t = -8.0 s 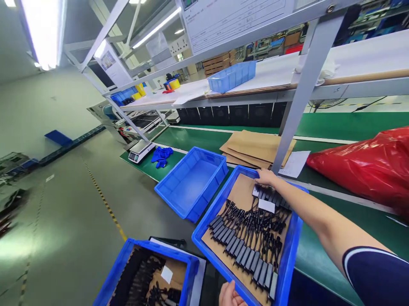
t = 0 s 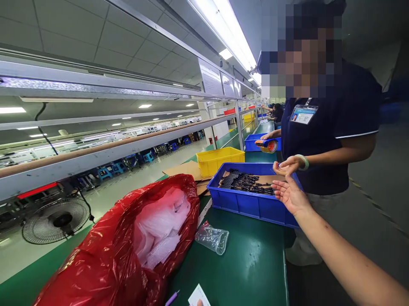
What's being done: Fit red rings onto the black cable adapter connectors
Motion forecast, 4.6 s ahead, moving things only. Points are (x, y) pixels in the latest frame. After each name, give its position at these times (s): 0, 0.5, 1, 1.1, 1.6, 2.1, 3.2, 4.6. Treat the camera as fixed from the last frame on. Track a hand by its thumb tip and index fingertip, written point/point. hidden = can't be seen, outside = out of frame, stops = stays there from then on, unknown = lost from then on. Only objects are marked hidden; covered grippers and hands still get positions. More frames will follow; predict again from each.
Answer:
piece of clear tape: hidden hidden hidden (208, 287) (211, 277) (195, 283) (197, 292) (193, 297)
right hand: (285, 176)/(275, 182) (269, 180)/(266, 180) (208, 291)/(217, 304) (211, 292)/(218, 302) (211, 292)/(207, 277) (198, 276)/(199, 297) (196, 294)/(203, 295) outside

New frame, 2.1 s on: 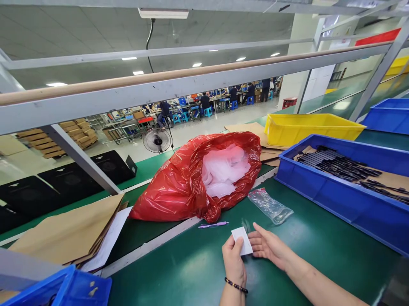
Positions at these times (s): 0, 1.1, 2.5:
piece of clear tape: (246, 225) (250, 234) (243, 234)
right hand: (251, 223)/(248, 236) (250, 235)/(254, 239) (245, 240)/(249, 243)

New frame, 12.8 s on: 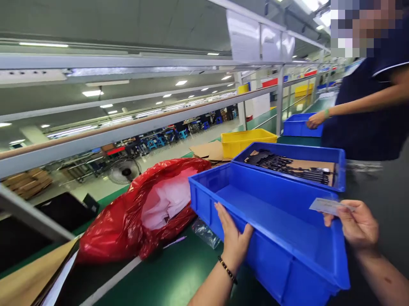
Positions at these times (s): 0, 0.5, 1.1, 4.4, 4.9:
empty blue plastic bin: (272, 223) (230, 238) (257, 233) (205, 289) (162, 295)
small white paper label: (327, 207) (343, 197) (367, 231) hidden hidden
left hand: (249, 223)/(218, 206) (245, 242)/(219, 215) (212, 236)/(215, 232) (138, 249)/(128, 246) (133, 244)/(110, 246)
right hand: (337, 209)/(337, 208) (339, 192)/(344, 195) (365, 225)/(362, 224) (229, 255)/(225, 254) (192, 271)/(187, 263)

